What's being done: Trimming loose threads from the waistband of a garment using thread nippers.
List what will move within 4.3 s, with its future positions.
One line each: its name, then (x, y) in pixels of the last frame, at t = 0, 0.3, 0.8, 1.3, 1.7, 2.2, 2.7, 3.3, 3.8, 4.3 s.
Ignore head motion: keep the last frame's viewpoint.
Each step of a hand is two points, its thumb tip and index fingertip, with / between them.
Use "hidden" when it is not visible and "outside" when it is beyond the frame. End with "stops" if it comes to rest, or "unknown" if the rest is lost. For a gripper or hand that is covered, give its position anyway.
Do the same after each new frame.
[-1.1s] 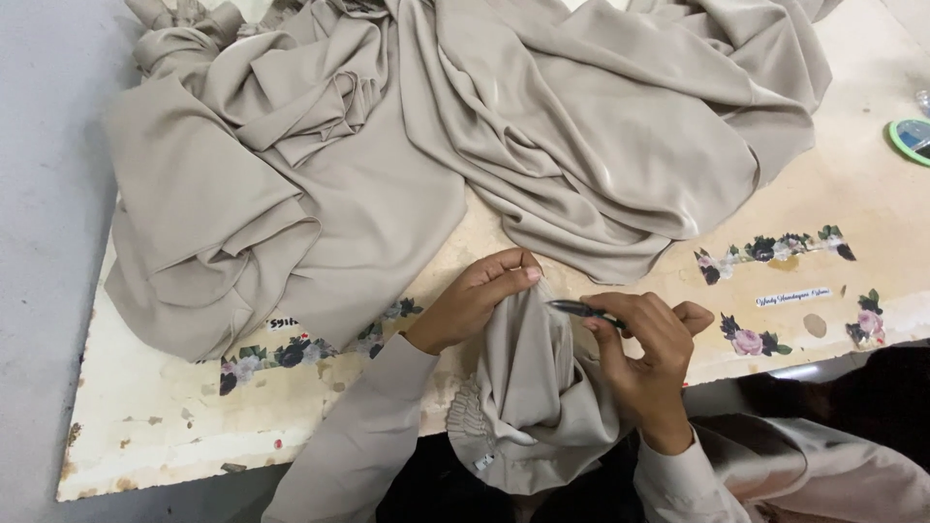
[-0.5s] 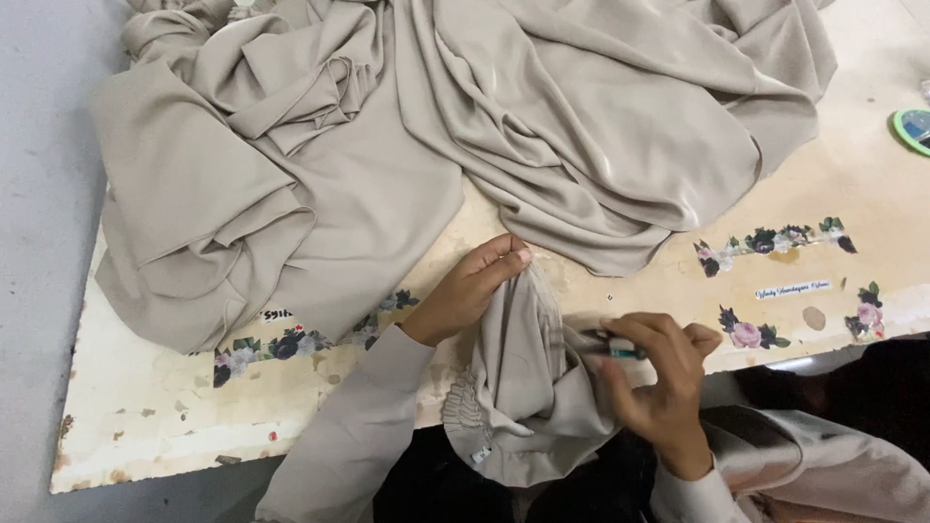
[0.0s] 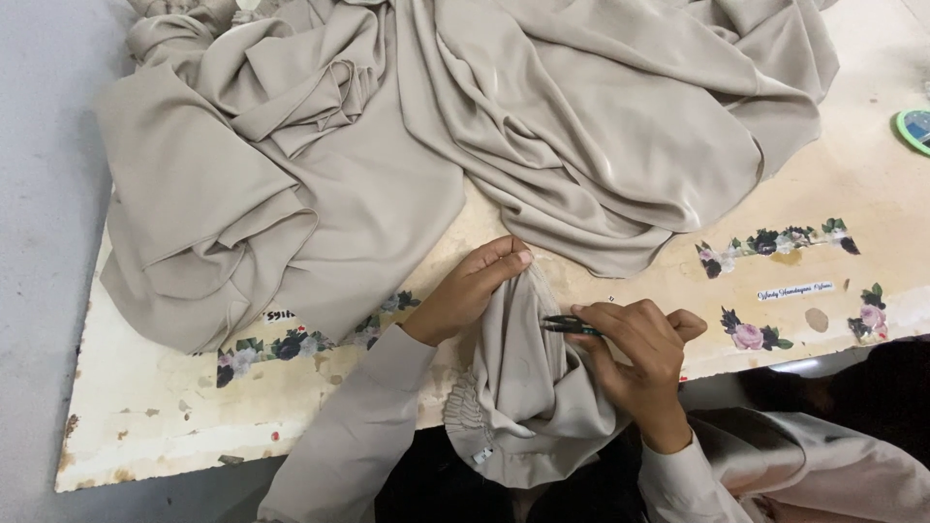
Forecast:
beige garment with elastic waistband: (532, 384) (532, 386) (540, 390) (549, 379) (545, 370) (545, 373) (538, 368) stops
black and teal thread nippers: (577, 325) (576, 325) (633, 345) (564, 393) (550, 408) (604, 356) (586, 328) (571, 316) (568, 397) (563, 355)
left hand: (521, 251)/(526, 267) (516, 252)/(525, 266) (542, 297)/(549, 276) (507, 252)/(535, 264) (534, 257)/(528, 233) (547, 276)/(529, 242) (535, 263)/(520, 229) (528, 258)/(505, 233) (519, 253)/(500, 238) (520, 254)/(501, 239)
right hand: (566, 327)/(570, 307) (572, 325)/(574, 311) (608, 314)/(615, 317) (591, 336)/(582, 356) (534, 380)/(547, 373) (564, 329)/(564, 329) (587, 332)/(583, 312) (586, 316)/(576, 307) (582, 383)/(549, 365) (576, 366)/(576, 344)

